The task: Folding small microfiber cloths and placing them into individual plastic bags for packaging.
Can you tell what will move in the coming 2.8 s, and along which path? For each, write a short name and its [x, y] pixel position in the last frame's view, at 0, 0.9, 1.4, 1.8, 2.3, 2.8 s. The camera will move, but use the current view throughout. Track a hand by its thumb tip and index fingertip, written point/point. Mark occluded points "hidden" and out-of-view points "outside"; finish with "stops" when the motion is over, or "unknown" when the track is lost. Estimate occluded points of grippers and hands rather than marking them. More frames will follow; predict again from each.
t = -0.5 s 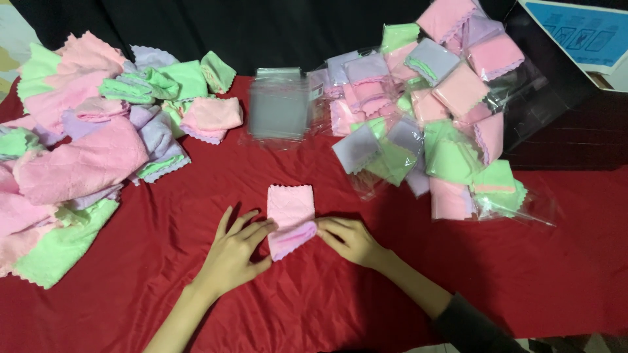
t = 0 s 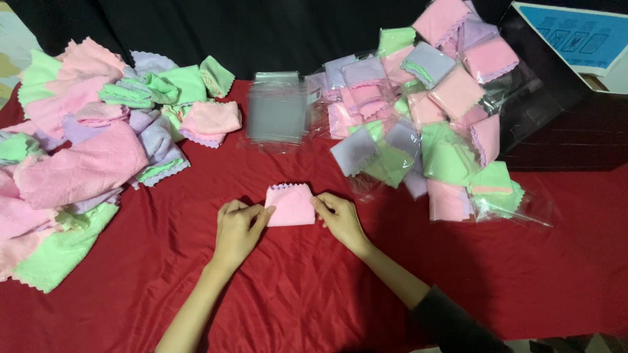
clear plastic bag: [276, 114] [276, 114] [276, 114] [274, 116] [244, 188] [236, 180]
left hand: [272, 211]/[264, 224] [283, 221]/[280, 191] [234, 202]/[215, 182] [234, 192]/[237, 183] [240, 195]/[248, 187] [239, 192]/[245, 183]
right hand: [314, 201]/[310, 204] [292, 224]/[294, 193] [288, 163]/[284, 146] [271, 154]/[269, 147] [279, 218]/[267, 203] [272, 232]/[260, 219]

